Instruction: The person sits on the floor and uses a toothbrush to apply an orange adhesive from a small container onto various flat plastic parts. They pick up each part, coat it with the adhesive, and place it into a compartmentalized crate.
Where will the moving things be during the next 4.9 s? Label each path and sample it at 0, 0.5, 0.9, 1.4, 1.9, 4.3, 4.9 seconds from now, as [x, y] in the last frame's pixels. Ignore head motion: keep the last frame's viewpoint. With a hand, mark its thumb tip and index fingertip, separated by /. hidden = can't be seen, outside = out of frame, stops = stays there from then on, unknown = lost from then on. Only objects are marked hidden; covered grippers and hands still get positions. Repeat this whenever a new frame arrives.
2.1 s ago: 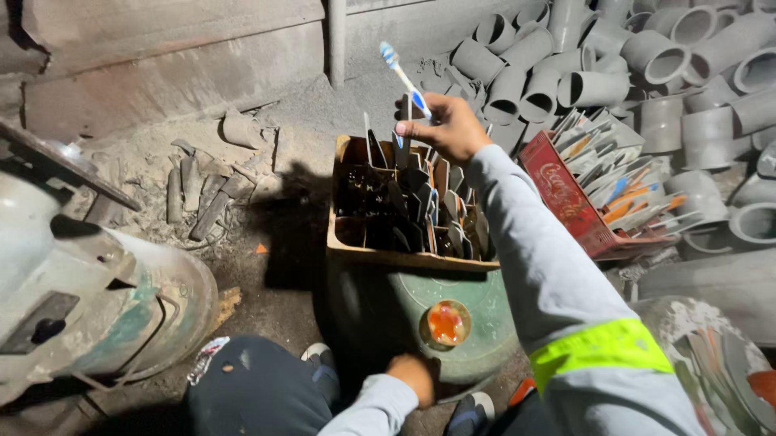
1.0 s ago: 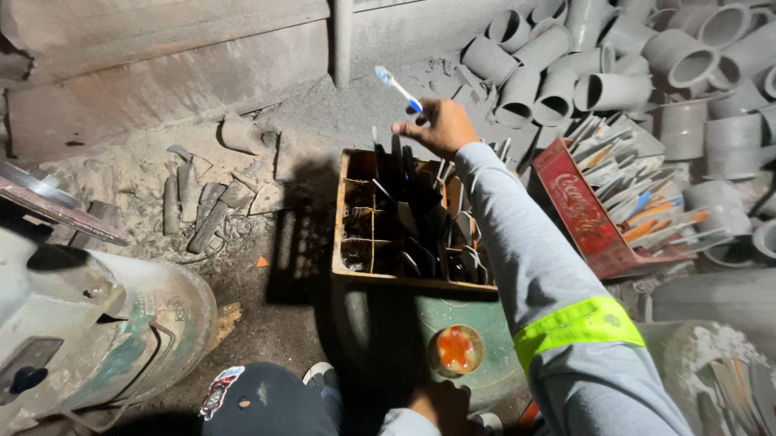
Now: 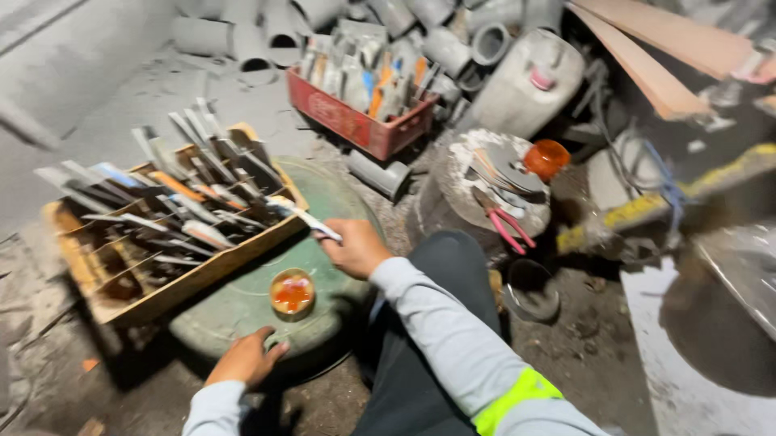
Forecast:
blue and white toothbrush: [308, 219] [312, 218] [269, 296] [221, 280] hidden [235, 284] [247, 314]
stack of curved multicolored plastic pieces: hidden hidden hidden hidden outside hidden [218, 311]
left hand: [286, 344]/[269, 328] [288, 348]/[270, 316] [214, 398]/[196, 358] outside outside outside [237, 332]/[198, 328]
right hand: [322, 238]/[320, 235] [326, 238]/[322, 230] [305, 300]/[284, 288] [258, 277]/[258, 282] [251, 236]/[258, 240] [259, 295]/[251, 304] [252, 328]/[251, 321]

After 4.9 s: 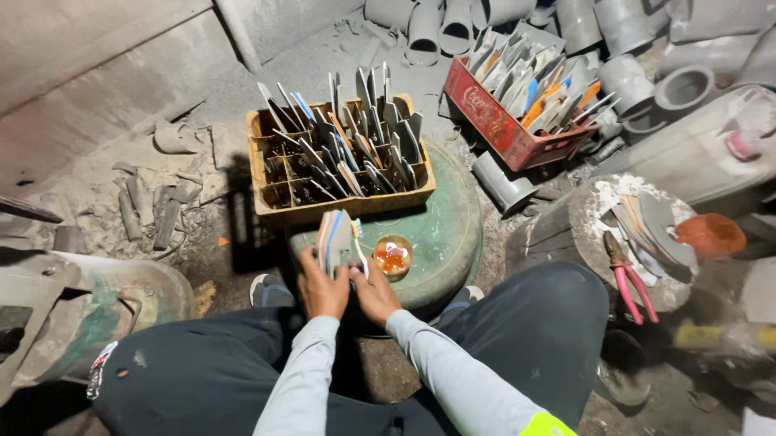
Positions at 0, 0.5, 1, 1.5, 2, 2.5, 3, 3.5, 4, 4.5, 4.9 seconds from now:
blue and white toothbrush: [361, 254] [416, 223] [410, 252] [412, 258] [414, 264] [423, 257] stops
stack of curved multicolored plastic pieces: [335, 242] [337, 254] [322, 254] [362, 262] [364, 258] [598, 151] [643, 199] [573, 237] [585, 221] [564, 241] [569, 239]
left hand: [342, 266]/[315, 249] [350, 272]/[322, 256] [330, 263]/[325, 254] [355, 265]/[360, 258] [362, 261]/[364, 251] [563, 184]/[554, 151] [439, 229]/[441, 225] [574, 214]/[571, 230] [579, 228]/[569, 230] [574, 214]/[566, 230] [568, 226]/[554, 235]
right hand: [357, 269]/[356, 263] [402, 234]/[392, 238] [420, 265]/[420, 250] [420, 263]/[426, 247] [417, 279]/[429, 251] [554, 211]/[564, 186] [635, 225]/[624, 208] [574, 235]/[565, 229] [571, 244]/[570, 227] [566, 232]/[559, 228] [577, 234]/[567, 231]

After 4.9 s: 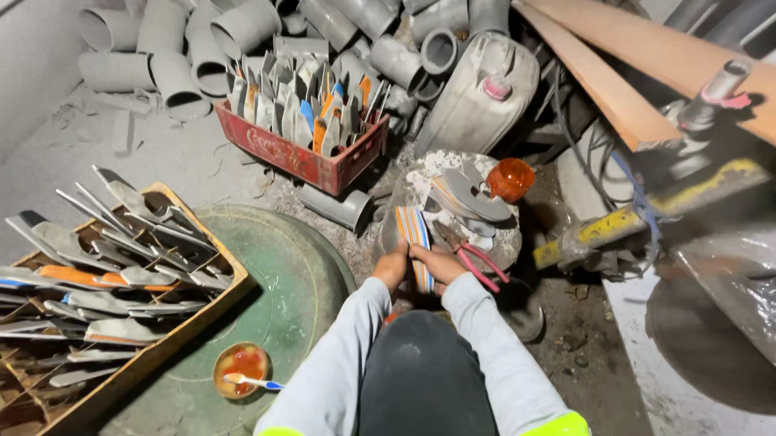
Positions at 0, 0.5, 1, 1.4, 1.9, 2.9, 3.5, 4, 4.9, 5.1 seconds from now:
stack of curved multicolored plastic pieces: [415, 246] [421, 250] [414, 232] [412, 221] outside outside outside stops
white curved flat plastic piece: hidden hidden hidden hidden hidden [167, 406] [182, 398] [181, 397] [242, 383] [241, 382]
left hand: [406, 237]/[403, 246] [413, 249]/[412, 233] [402, 247]/[403, 232] [380, 217]/[382, 214] outside outside [204, 404]/[169, 410] [199, 406]/[168, 411] [251, 395]/[257, 392] [252, 394]/[258, 387]
right hand: [412, 250]/[404, 247] [414, 261]/[408, 253] [409, 258]/[403, 250] [411, 229]/[402, 222] outside/[216, 427] outside/[192, 414] [296, 390]/[301, 366] [294, 384]/[297, 369] [275, 387]/[277, 358] [278, 388]/[275, 354]

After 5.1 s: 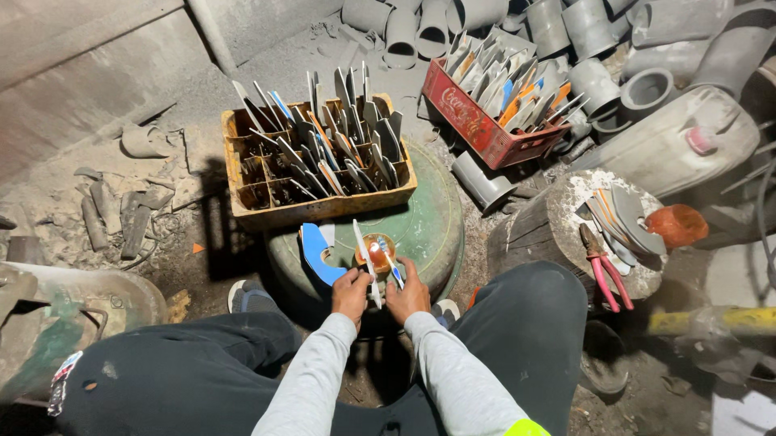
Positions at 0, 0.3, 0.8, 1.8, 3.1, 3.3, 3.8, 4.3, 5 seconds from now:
blue and white toothbrush: [392, 265] [394, 268] [396, 246] [388, 262] [425, 249] [420, 267] [392, 252] [395, 254] [409, 265]
white curved flat plastic piece: [366, 263] [363, 259] [341, 257] [318, 258] [367, 283] [368, 281] [336, 256] [324, 252] [357, 270]
left hand: [371, 276]/[374, 274] [369, 273]/[371, 270] [345, 269]/[349, 265] [296, 269]/[313, 268] [328, 284]/[353, 280] [330, 285]/[356, 281] [297, 265]/[320, 263] [301, 271]/[323, 259] [327, 281]/[353, 271]
right hand: [391, 282]/[399, 257] [391, 289]/[398, 256] [407, 266]/[412, 253] [402, 274]/[406, 262] [443, 267]/[437, 257] [443, 272]/[437, 263] [414, 261]/[408, 251] [415, 259]/[415, 255] [440, 273]/[430, 261]

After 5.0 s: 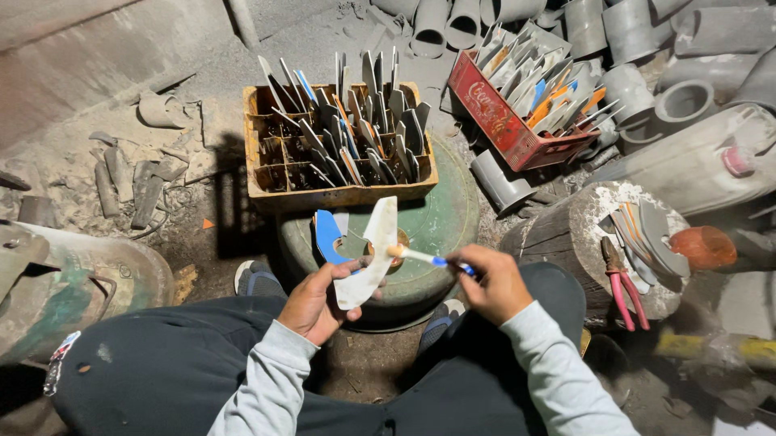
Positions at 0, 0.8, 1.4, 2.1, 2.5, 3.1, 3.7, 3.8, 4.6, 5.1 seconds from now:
blue and white toothbrush: [429, 259] [472, 218] [429, 259] [427, 281] [438, 257] [422, 274] [468, 229] [463, 230] [401, 278] [432, 228]
white curved flat plastic piece: [375, 259] [394, 281] [393, 281] [390, 263] [391, 272] [359, 253] [390, 299] [386, 299] [369, 269] [362, 266]
left hand: [344, 269]/[370, 260] [360, 287]/[386, 282] [362, 285]/[386, 282] [359, 273]/[383, 274] [360, 279]/[386, 281] [377, 291]/[380, 252] [347, 285]/[397, 301] [345, 288]/[394, 297] [344, 281]/[377, 275] [341, 287]/[369, 268]
right hand: [460, 270]/[451, 257] [490, 236]/[489, 227] [463, 268]/[458, 253] [462, 288]/[454, 273] [469, 275]/[464, 260] [410, 304]/[403, 311] [463, 268]/[450, 270] [457, 266]/[450, 272] [439, 292]/[422, 270] [450, 250]/[444, 236]

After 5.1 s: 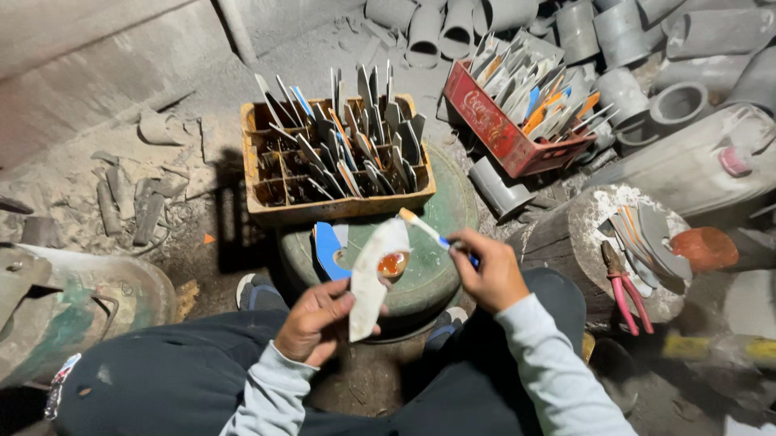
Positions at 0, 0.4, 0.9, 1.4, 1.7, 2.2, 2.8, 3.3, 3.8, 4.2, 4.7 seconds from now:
blue and white toothbrush: [436, 237] [401, 258] [419, 270] [433, 257] [431, 241] [421, 254] [425, 252] [455, 239] [455, 239] [441, 241] [441, 227]
white curved flat plastic piece: [369, 276] [347, 257] [349, 259] [358, 264] [382, 271] [386, 274] [378, 265] [380, 268] [378, 266] [382, 279] [254, 207]
left hand: [349, 297]/[376, 278] [340, 294]/[354, 261] [346, 290]/[354, 259] [352, 284]/[369, 267] [369, 291]/[391, 275] [373, 296]/[395, 282] [369, 292]/[389, 274] [366, 292]/[388, 276] [366, 291]/[389, 278] [371, 304]/[395, 289] [241, 264]/[234, 217]
right hand: [454, 259]/[448, 245] [419, 260]/[407, 253] [443, 285]/[438, 270] [452, 273]/[446, 264] [442, 263]/[435, 248] [443, 271]/[434, 256] [453, 269]/[445, 250] [469, 254]/[462, 239] [471, 257]/[466, 242] [469, 250]/[463, 235] [458, 240]/[455, 232]

